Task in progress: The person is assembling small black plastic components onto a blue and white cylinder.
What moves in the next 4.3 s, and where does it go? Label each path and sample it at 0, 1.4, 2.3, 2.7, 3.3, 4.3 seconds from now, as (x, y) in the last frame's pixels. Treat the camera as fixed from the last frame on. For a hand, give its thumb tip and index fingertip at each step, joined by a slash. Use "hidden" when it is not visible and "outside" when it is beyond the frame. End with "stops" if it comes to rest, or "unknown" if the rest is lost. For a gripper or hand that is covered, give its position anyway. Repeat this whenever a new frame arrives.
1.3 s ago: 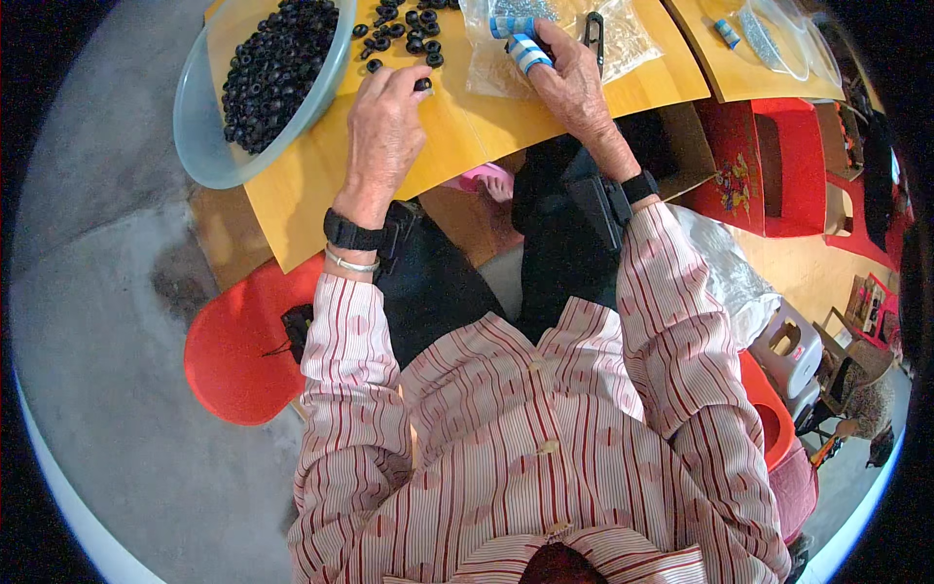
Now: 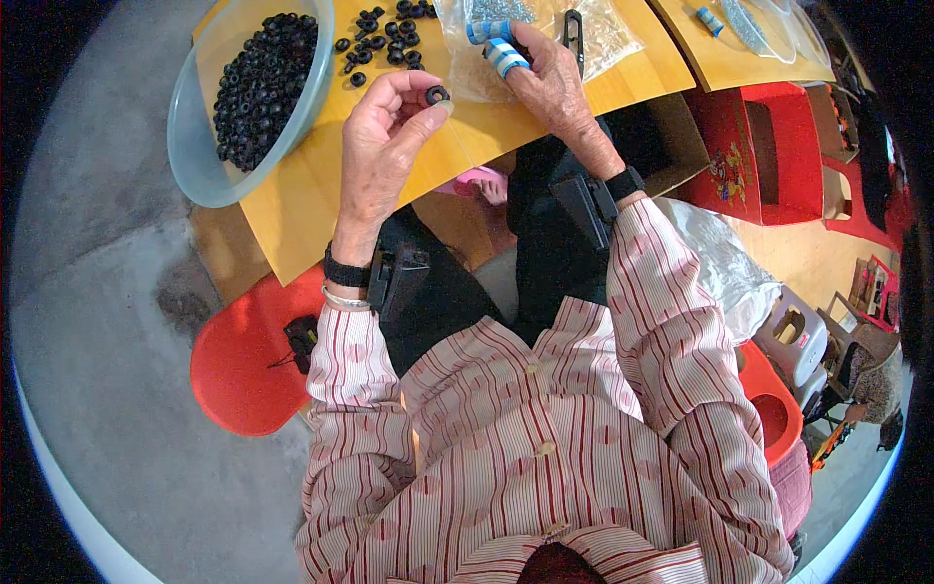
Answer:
black plastic ring cap: (436, 96) (428, 93) (454, 97) (461, 101) (500, 148) hidden
left hand: (443, 108)/(436, 83) (390, 92)/(453, 88) (404, 85)/(474, 102) (413, 89)/(479, 104) (485, 147)/(494, 135) (676, 147)/(657, 141)
right hand: (496, 58)/(499, 36) (496, 54)/(502, 43) (498, 56)/(504, 44) (493, 58)/(500, 46) (483, 71)/(482, 57) (490, 80)/(485, 48)

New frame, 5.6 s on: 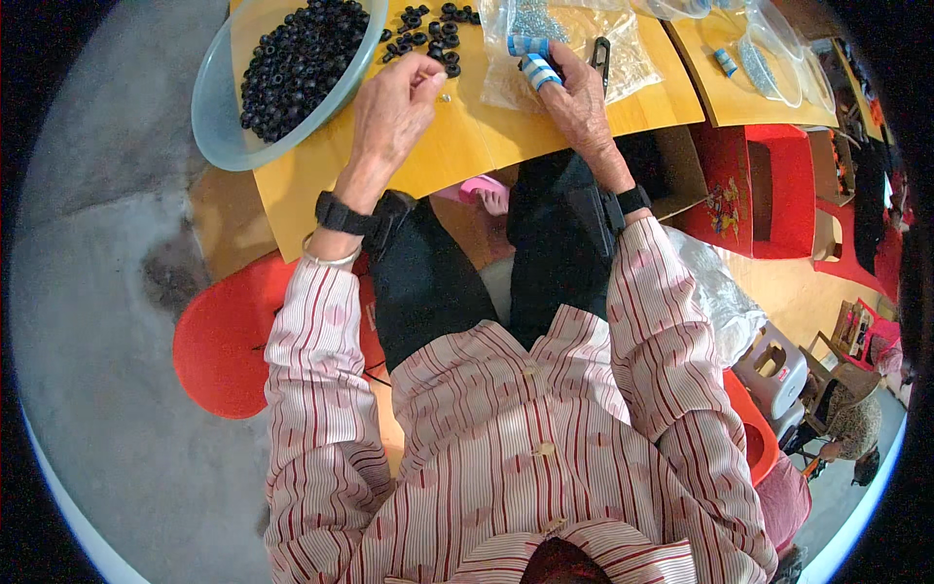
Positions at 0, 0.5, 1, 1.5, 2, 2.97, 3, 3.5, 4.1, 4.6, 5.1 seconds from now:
black plastic ring cap: (452, 70) (439, 88) (424, 108) (427, 129) (424, 127) (430, 124) (428, 124) (437, 126) stops
small silver screw: (445, 98) (445, 98) (445, 98) (445, 98) (445, 98) (445, 98) (445, 98) hidden hidden hidden (435, 127)
left hand: (443, 81)/(437, 75) (457, 68)/(455, 53) (409, 106)/(432, 91) (410, 134)/(429, 110) (425, 133)/(426, 108) (435, 132)/(433, 111) (435, 132)/(433, 111) (445, 136)/(440, 113) (451, 134)/(445, 115) (454, 135)/(446, 115) (444, 136)/(443, 112)
right hand: (534, 69)/(536, 59) (530, 70)/(534, 59) (523, 74)/(526, 58) (527, 72)/(536, 61) (530, 72)/(533, 57) (535, 64)/(537, 51) (532, 64)/(534, 50) (482, 92)/(457, 73) (456, 115)/(440, 77) (459, 118)/(441, 86) (557, 74)/(546, 52)

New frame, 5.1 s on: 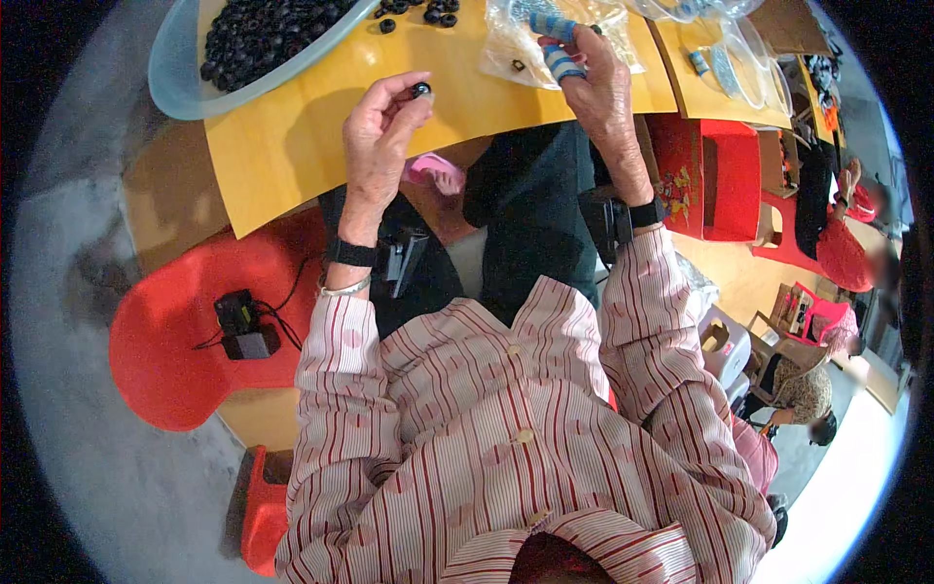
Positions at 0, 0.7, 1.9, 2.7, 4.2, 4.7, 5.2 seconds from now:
black plastic ring cap: (420, 91) (418, 93) (414, 84) (436, 96) (436, 124) (473, 205) hidden
small black plastic knob: (518, 66) hidden hidden (452, 88) (445, 123) hidden hidden
left hand: (424, 101)/(425, 78) (427, 104)/(422, 82) (424, 93)/(415, 72) (447, 108)/(431, 88) (435, 131)/(435, 116) (467, 219)/(469, 199) (400, 266)/(399, 241)
right hand: (548, 53)/(541, 30) (520, 76)/(525, 54) (442, 104)/(443, 64) (469, 82)/(459, 48) (464, 121)/(450, 87) (493, 207)/(478, 158) (414, 244)/(391, 192)

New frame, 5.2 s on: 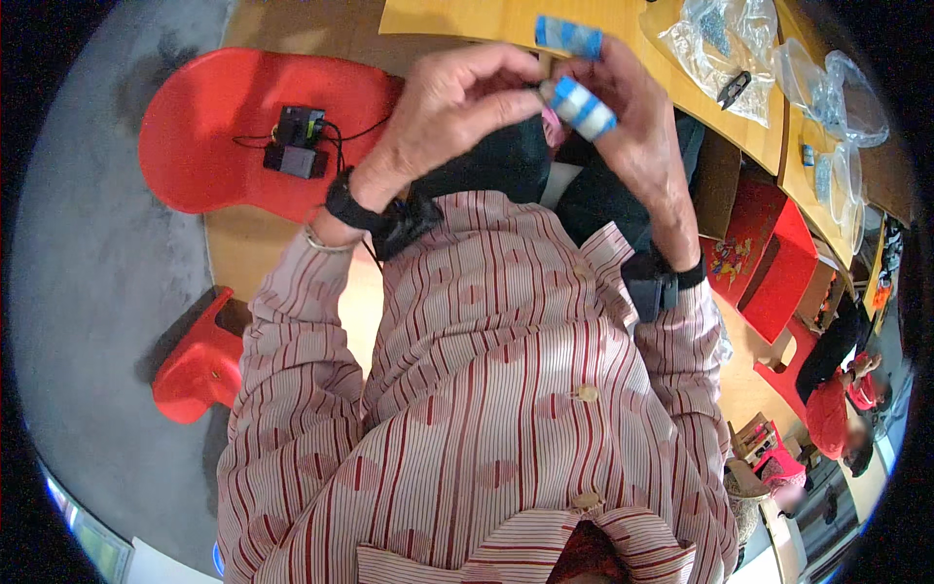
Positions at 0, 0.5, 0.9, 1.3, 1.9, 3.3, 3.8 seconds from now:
black plastic ring cap: hidden hidden hidden hidden (604, 149) (582, 70) (590, 84)
small black plastic knob: hidden hidden hidden hidden (612, 128) (581, 50) (588, 63)
left hand: (529, 106)/(538, 88) (601, 3)/outside (634, 97)/(645, 73) (617, 118)/(629, 99) (613, 154)/(609, 119) (575, 67)/(589, 55) (570, 72)/(593, 57)
right hand: (553, 96)/(557, 48) (631, 1)/outside (677, 103)/(661, 46) (672, 148)/(641, 92) (759, 263)/(759, 238) (548, 390)/(541, 376) (639, 460)/(627, 457)

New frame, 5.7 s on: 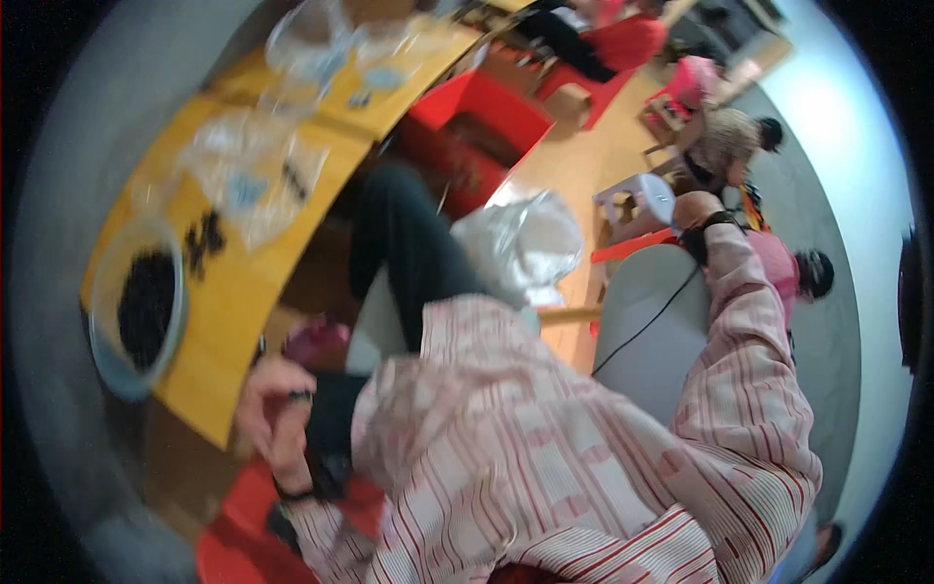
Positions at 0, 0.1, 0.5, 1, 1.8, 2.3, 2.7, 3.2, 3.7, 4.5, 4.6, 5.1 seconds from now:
black plastic ring cap: (304, 397) (296, 403) (259, 447) (261, 454) (297, 374) (334, 380) (347, 377) (359, 380) stops
small black plastic knob: (293, 397) (288, 403) (249, 447) (251, 454) hidden hidden hidden hidden hidden hidden hidden hidden
left hand: (293, 417)/(283, 397) (295, 418)/(286, 397) (266, 459)/(250, 437) (259, 461)/(252, 445) (306, 392)/(296, 374) (335, 398)/(334, 378) (348, 388)/(347, 368) (356, 389)/(347, 356) (360, 388)/(345, 364) (362, 393)/(345, 364) (361, 394)/(342, 364) (365, 385)/(345, 358)
right hand: (668, 206)/(670, 207) (667, 201)/(664, 199) (533, 150)/(518, 151) (434, 146)/(418, 140) (339, 207)/(308, 194) (333, 371)/(295, 362) (354, 367)/(314, 358) (364, 364)/(326, 357) (361, 363)/(326, 354) (365, 362)/(327, 353) (365, 362)/(327, 353) (369, 367)/(334, 360)

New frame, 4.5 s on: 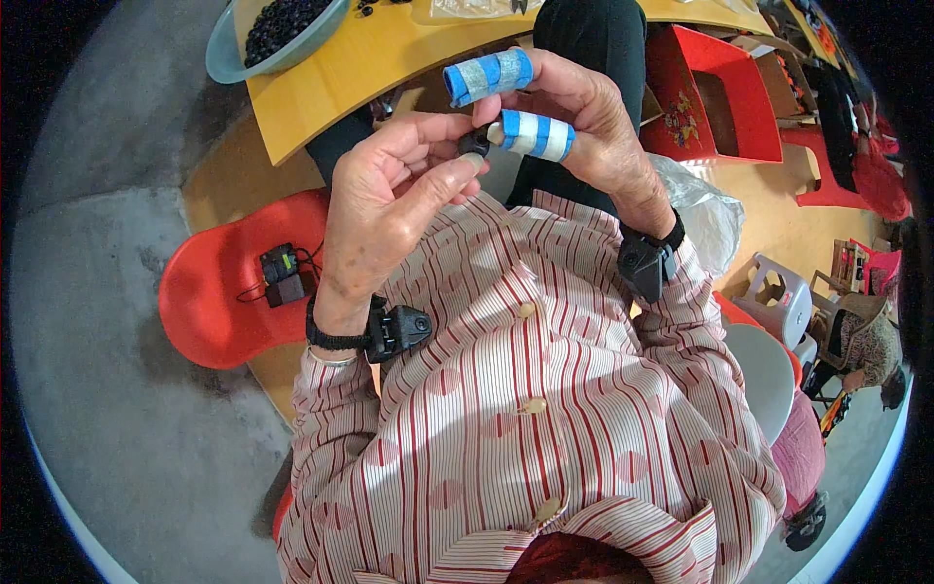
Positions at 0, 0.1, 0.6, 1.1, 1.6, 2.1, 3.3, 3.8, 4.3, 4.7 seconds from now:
black plastic ring cap: (473, 145) (473, 144) (475, 142) (466, 144) (465, 144) (467, 145) (465, 174) (460, 166) stops
small black plastic knob: hidden hidden hidden hidden hidden hidden (474, 194) (465, 185) (457, 180) (456, 182)
left hand: (465, 164)/(472, 125) (464, 164)/(470, 121) (477, 160)/(480, 118) (466, 161)/(466, 131) (465, 159)/(467, 134) (456, 162)/(463, 140) (434, 182)/(458, 142) (403, 156)/(406, 121) (430, 154)/(440, 127) (435, 165)/(441, 128)
right hand: (503, 134)/(472, 87) (504, 134)/(473, 87) (505, 141)/(475, 97) (490, 144)/(467, 103) (494, 144)/(473, 108) (498, 142)/(477, 92) (471, 223)/(462, 163) (462, 211)/(455, 153) (459, 203)/(454, 150) (462, 201)/(454, 153)

